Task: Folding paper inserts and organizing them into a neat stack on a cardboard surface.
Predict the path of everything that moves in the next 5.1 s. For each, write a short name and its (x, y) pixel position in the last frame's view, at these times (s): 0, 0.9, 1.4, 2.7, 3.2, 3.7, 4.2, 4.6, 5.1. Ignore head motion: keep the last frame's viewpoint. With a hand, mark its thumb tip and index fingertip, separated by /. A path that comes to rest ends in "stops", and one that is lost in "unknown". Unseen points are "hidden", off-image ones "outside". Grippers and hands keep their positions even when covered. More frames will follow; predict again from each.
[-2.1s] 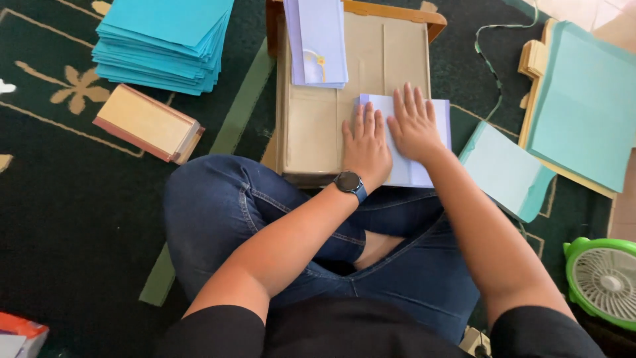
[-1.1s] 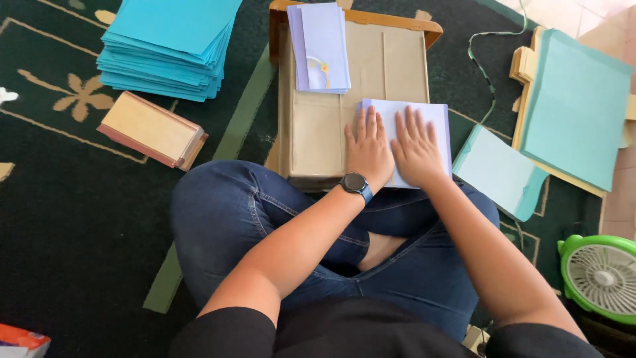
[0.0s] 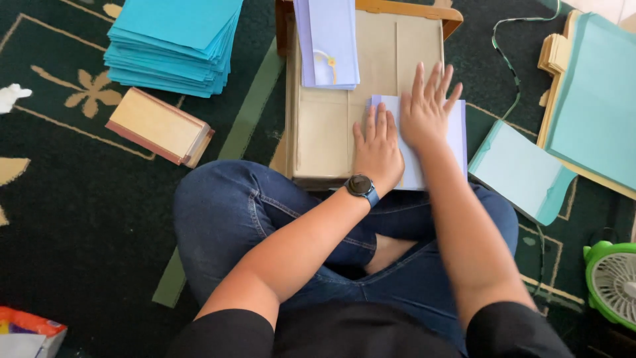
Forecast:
lavender paper insert: (421, 142) (432, 141) (426, 73) (332, 41) stops
lavender paper insert: hidden hidden (429, 152) (429, 152) (503, 135) (545, 129) (539, 130) (526, 135) (486, 135)
left hand: (391, 145)/(389, 113) (402, 149)/(400, 139) (393, 102)/(385, 74) (399, 116)/(406, 87) (434, 165)/(438, 143) (437, 138)/(439, 140) (438, 144)/(437, 146) (411, 140)/(417, 92) (413, 143)/(418, 118)
right hand: (407, 94)/(422, 63) (406, 150)/(417, 134) (427, 132)/(458, 94) (487, 136)/(487, 128) (469, 148)/(473, 143) (459, 156)/(452, 139) (516, 149)/(520, 146) (432, 158)/(432, 147) (435, 157)/(426, 137)

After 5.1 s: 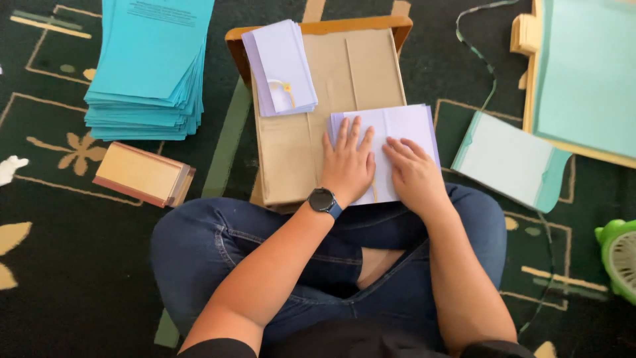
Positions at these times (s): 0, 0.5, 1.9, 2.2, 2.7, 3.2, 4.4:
lavender paper insert: (385, 154) (368, 164) (367, 166) (371, 166) (377, 165) (383, 160) (295, 87)
left hand: (372, 155)/(373, 130) (367, 155)/(363, 127) (355, 153)/(356, 126) (355, 152)/(355, 126) (356, 154)/(356, 124) (352, 152)/(332, 124) (285, 95)/(269, 78)
right hand: (396, 165)/(383, 146) (393, 166)/(380, 137) (372, 163)/(378, 135) (368, 152)/(372, 124) (369, 93)/(389, 64) (388, 148)/(397, 137) (346, 119)/(344, 117)

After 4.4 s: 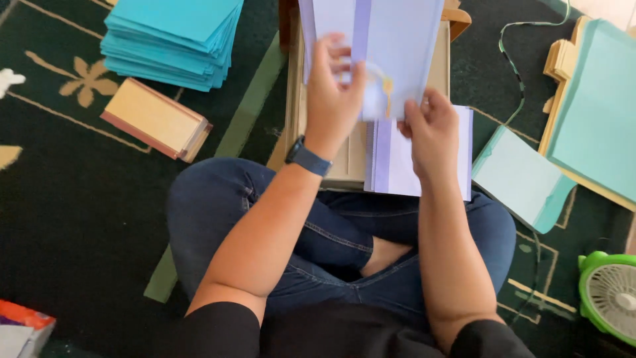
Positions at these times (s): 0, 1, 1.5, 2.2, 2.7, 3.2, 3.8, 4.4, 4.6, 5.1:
lavender paper insert: (393, 55) (337, 36) stops
lavender paper insert: (409, 159) (409, 159) (466, 145) (498, 140) (501, 139) (490, 144) (458, 142) (429, 145) (422, 145) (411, 148)
left hand: (361, 62)/(348, 40) (361, 81)/(335, 47) (431, 162)/(434, 147) (447, 138)/(438, 139) (446, 131)/(441, 141) (425, 131)/(419, 100) (409, 143)/(419, 123) (410, 138)/(412, 111) (403, 135)/(405, 108) (399, 134)/(397, 103)
right hand: (409, 102)/(406, 99) (454, 129)/(464, 120) (475, 159)/(481, 150) (473, 170)/(447, 156) (475, 169)/(447, 157) (453, 179)/(452, 165) (438, 165)/(427, 147) (415, 145)/(423, 115) (414, 121)/(421, 95) (410, 133)/(422, 106)

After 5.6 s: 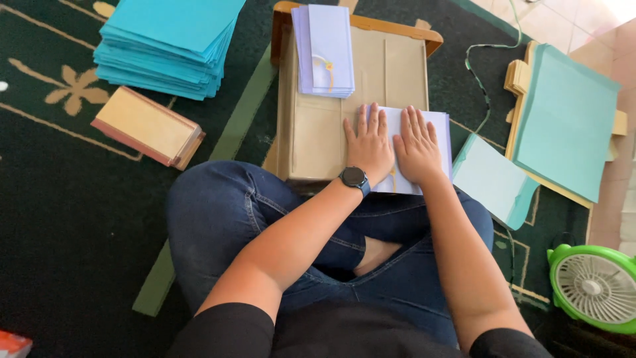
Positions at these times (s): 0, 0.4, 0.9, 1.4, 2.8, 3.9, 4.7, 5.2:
lavender paper insert: (405, 150) (405, 152) (406, 152) (407, 145) (412, 150) (420, 154) (331, 46) (324, 41)
left hand: (386, 140)/(383, 112) (383, 136)/(383, 109) (380, 136)/(381, 109) (379, 127)/(381, 104) (380, 131)/(382, 107) (376, 155)/(369, 147) (314, 55)/(302, 33) (307, 68)/(306, 59)
right hand: (394, 138)/(403, 113) (395, 151)/(404, 126) (406, 89)/(424, 71) (400, 150)/(408, 127) (404, 164)/(411, 139) (395, 180)/(402, 164) (352, 67)/(356, 54) (346, 54)/(346, 59)

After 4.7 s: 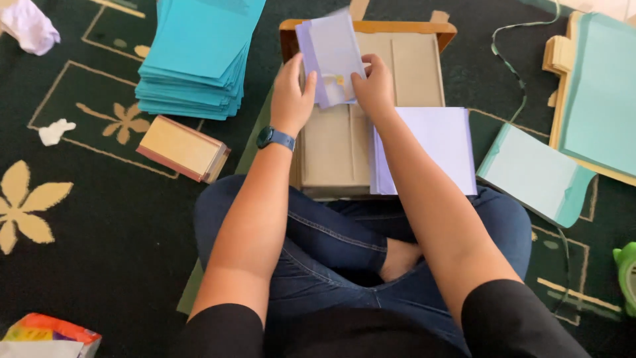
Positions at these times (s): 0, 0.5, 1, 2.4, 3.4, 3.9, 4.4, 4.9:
stack of folded lavender inserts: (320, 64) (325, 59) (328, 59) (436, 143) (433, 141) (435, 142) (435, 142) (431, 136)
left hand: (313, 72)/(301, 53) (311, 83)/(311, 74) (305, 62)/(265, 33) (404, 141)/(399, 127) (413, 136)/(410, 125) (403, 136)/(404, 126) (401, 136)/(402, 125) (403, 138)/(392, 117)
right hand: (356, 75)/(360, 62) (348, 65)/(350, 69) (363, 81)/(359, 72) (459, 155)/(476, 145) (414, 137)/(415, 129) (415, 137)/(417, 130) (438, 144)/(443, 136) (458, 144)/(467, 130)

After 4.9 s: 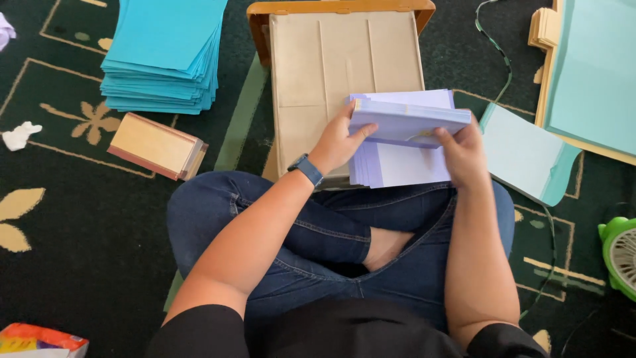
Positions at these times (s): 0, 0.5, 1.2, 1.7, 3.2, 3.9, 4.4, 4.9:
lavender paper insert: (407, 157) (407, 157) (407, 157) (407, 157) (407, 157) (407, 157) (422, 135) (434, 129)
stack of folded lavender inserts: (408, 121) (410, 123) (383, 167) (379, 88) (298, 50) stops
left hand: (379, 125)/(367, 103) (373, 127)/(353, 102) (363, 156)/(368, 125) (365, 120)/(358, 111) (283, 75)/(280, 73) (395, 153)/(405, 145) (415, 172)/(422, 141) (410, 135)/(414, 130)
right hand: (437, 128)/(446, 113) (429, 134)/(439, 120) (405, 177)/(397, 168) (394, 113)/(395, 104) (317, 67)/(319, 65) (483, 136)/(475, 131) (459, 136)/(463, 127) (455, 140)/(432, 137)

